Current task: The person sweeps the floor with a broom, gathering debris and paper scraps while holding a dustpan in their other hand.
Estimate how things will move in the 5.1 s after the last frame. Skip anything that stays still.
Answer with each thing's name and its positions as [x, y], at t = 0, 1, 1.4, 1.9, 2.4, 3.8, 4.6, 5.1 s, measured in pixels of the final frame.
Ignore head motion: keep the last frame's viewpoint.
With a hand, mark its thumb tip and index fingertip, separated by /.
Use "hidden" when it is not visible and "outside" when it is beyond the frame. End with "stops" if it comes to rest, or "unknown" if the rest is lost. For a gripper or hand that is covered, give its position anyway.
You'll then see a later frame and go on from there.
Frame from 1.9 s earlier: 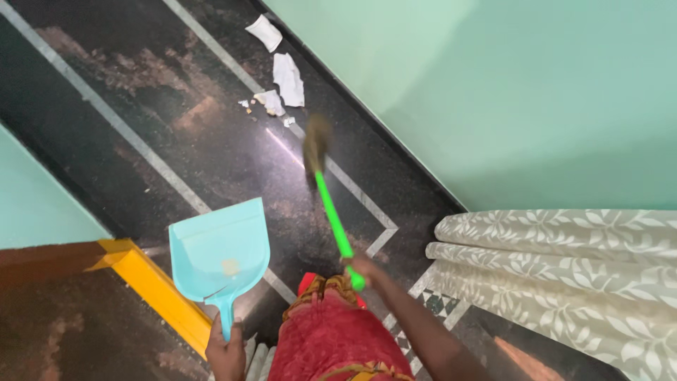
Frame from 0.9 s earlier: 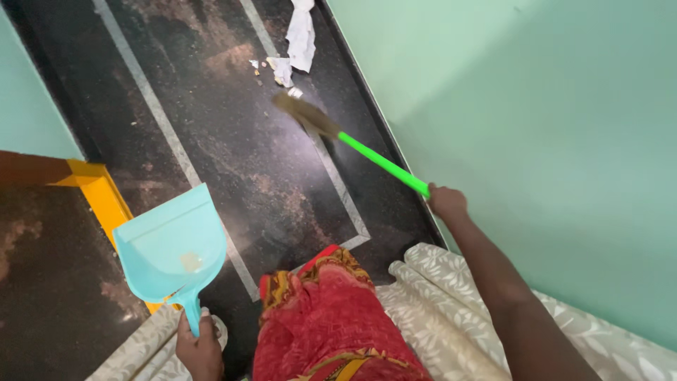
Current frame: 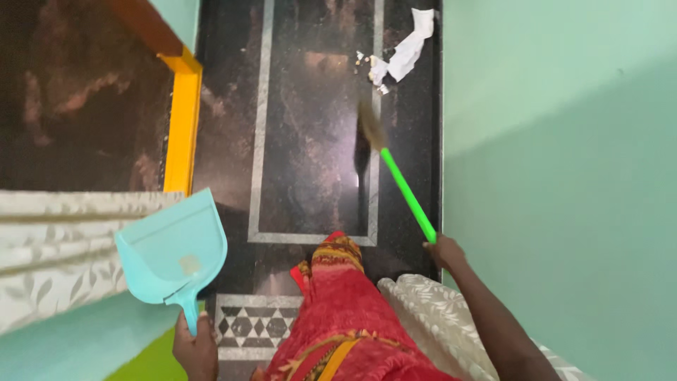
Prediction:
green-handled broom: [397, 175] [390, 164] [329, 280] [355, 172] [301, 257] [367, 184] [317, 189] [337, 102]
light blue dustpan: [173, 253] [161, 311] [163, 318] [163, 331] [217, 309] [235, 282] [241, 167] [220, 147]
left hand: [204, 314]/[200, 307] [218, 356]/[210, 352] [224, 358]/[211, 350] [228, 366]/[216, 359] [269, 353]/[252, 346] [283, 328]/[275, 322] [270, 225]/[258, 218] [243, 194]/[237, 193]
right hand: [425, 246]/[437, 242] [423, 229]/[434, 231] [419, 280]/[411, 266] [403, 219]/[413, 219] [393, 267]/[389, 252] [432, 212]/[439, 208] [387, 187]/[394, 190] [388, 159]/[392, 155]

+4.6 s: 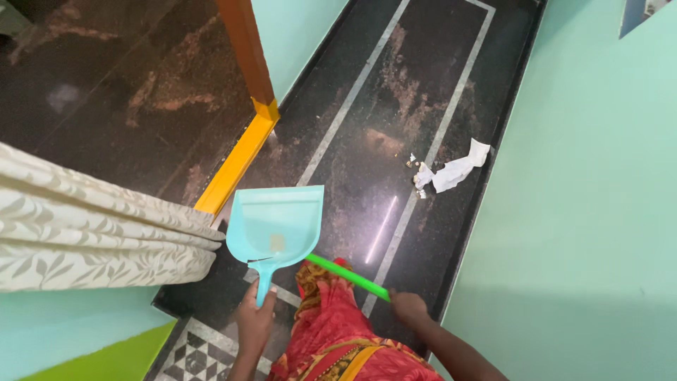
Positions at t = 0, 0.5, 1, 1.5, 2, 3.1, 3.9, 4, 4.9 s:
green-handled broom: [328, 266] [378, 199] [295, 218] [313, 194] [362, 185] [442, 156] [385, 131] [415, 121] [437, 146]
light blue dustpan: [274, 228] [266, 201] [454, 187] [505, 196] [549, 159] [271, 132] [267, 72] [261, 86] [253, 82]
left hand: [272, 289]/[266, 277] [264, 250]/[260, 245] [379, 243]/[392, 243] [424, 263]/[451, 252] [487, 232]/[497, 214] [269, 168]/[275, 174] [283, 127]/[276, 121] [279, 138]/[273, 134] [265, 134]/[268, 135]
right hand: [390, 294]/[395, 299] [401, 270]/[407, 266] [362, 256]/[363, 252] [373, 257]/[377, 249] [407, 234]/[412, 230] [452, 208]/[460, 214] [411, 172]/[413, 169] [423, 169]/[425, 163] [458, 189]/[467, 195]

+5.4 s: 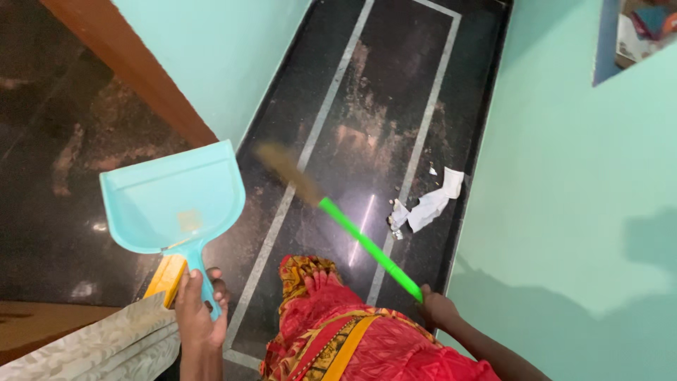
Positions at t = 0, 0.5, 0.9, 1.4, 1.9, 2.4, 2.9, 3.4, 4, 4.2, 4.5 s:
green-handled broom: [341, 218] [329, 191] [368, 175] [309, 188] [372, 160] [310, 151] [389, 119] [315, 132] [382, 97] [351, 127] [311, 82]
light blue dustpan: [176, 203] [170, 176] [174, 157] [185, 145] [194, 151] [203, 118] [226, 42] [227, 16] [220, 4] outside outside
left hand: [195, 272]/[198, 262] [177, 243]/[183, 235] [175, 217]/[182, 213] [174, 204]/[185, 199] [178, 208]/[191, 208] [185, 167]/[198, 171] [204, 91]/[218, 100] [206, 61]/[220, 70] [202, 53]/[217, 63] [205, 38]/[220, 48] [206, 43]/[217, 52]
right hand: [413, 295]/[422, 286] [372, 239]/[371, 232] [381, 241]/[390, 243] [372, 225]/[373, 216] [383, 226]/[389, 224] [374, 175]/[370, 169] [394, 172]/[400, 177] [389, 143]/[384, 138] [414, 151]/[422, 146] [445, 148]/[436, 136] [399, 90]/[385, 80]

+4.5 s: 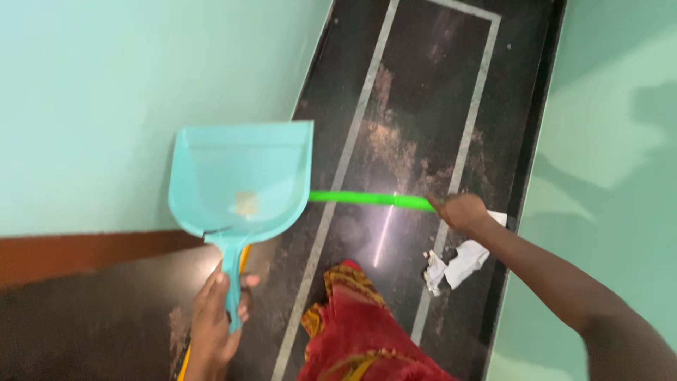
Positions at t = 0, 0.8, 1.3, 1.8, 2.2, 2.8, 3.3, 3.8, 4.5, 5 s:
green-handled broom: [341, 197] [392, 251] [417, 200] [387, 201] [360, 211] [424, 212] [443, 242] [366, 334] [375, 189] [319, 323]
light blue dustpan: [242, 185] [279, 177] [304, 159] [298, 95] [318, 45] [401, 61] [468, 75] [522, 93] [527, 120] [504, 132]
left hand: [221, 274]/[234, 253] [253, 248]/[268, 240] [272, 223]/[286, 224] [253, 149]/[266, 159] [287, 103]/[293, 99] [363, 94]/[365, 96] [424, 95]/[423, 101] [471, 92]/[471, 102] [483, 102]/[486, 109] [472, 115]/[471, 123]
right hand: [448, 209]/[430, 193] [471, 293]/[475, 296] [433, 280]/[442, 275] [410, 264]/[415, 262] [384, 309]/[393, 300] [403, 299]/[416, 299] [401, 322]/[409, 330] [293, 321]/[284, 331] [297, 214]/[297, 224] [270, 280]/[257, 288]

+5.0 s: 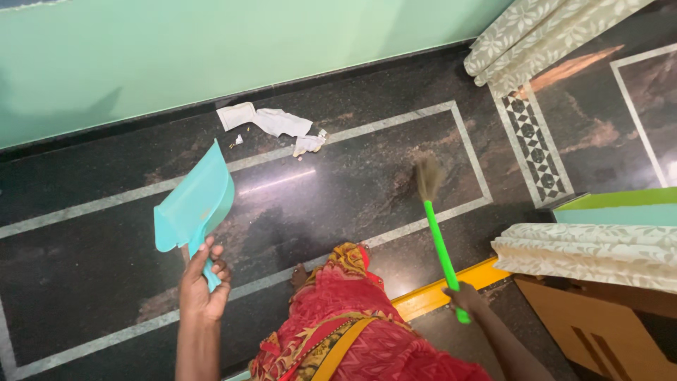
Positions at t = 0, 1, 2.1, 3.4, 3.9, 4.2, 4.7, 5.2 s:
green-handled broom: [435, 230] [469, 214] [483, 206] [494, 208] [454, 196] [391, 188] [559, 200] [418, 147]
light blue dustpan: [197, 205] [224, 190] [317, 132] [361, 122] [351, 129] [342, 123] [368, 88] [365, 71]
left hand: [203, 247]/[205, 238] [221, 227]/[232, 224] [305, 170]/[314, 173] [347, 156]/[353, 162] [335, 165]/[344, 169] [325, 152]/[336, 157] [349, 113]/[357, 123] [347, 95]/[354, 106]
right hand: [436, 290]/[447, 294] [470, 279]/[480, 272] [492, 287]/[502, 275] [493, 284]/[503, 273] [457, 245]/[461, 240] [441, 252]/[442, 247] [534, 222]/[532, 235] [443, 201]/[443, 198]

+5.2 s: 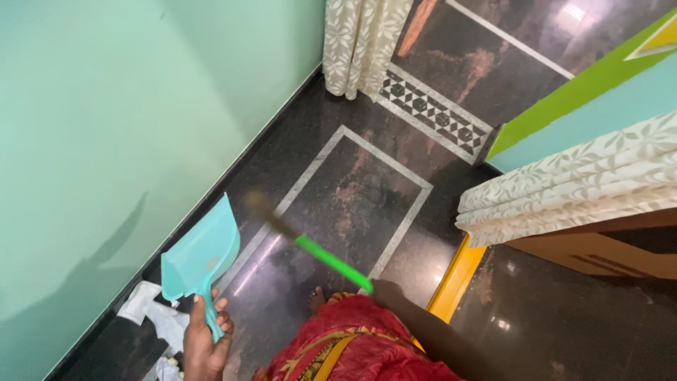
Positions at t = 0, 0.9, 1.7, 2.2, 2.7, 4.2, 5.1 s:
green-handled broom: [315, 250] [469, 151] [419, 149] [460, 99] [395, 78] [294, 179] [318, 125]
light blue dustpan: [202, 254] [230, 187] [270, 140] [268, 165] [266, 188] [234, 256] [210, 314]
left hand: [196, 297]/[215, 291] [224, 225]/[239, 225] [264, 172]/[275, 177] unknown
right hand: [368, 290]/[368, 281] [450, 165]/[450, 176] [466, 220]/[472, 220] [439, 119]/[442, 124] [414, 121]/[417, 116] [332, 218]/[331, 213] [350, 163]/[353, 165]

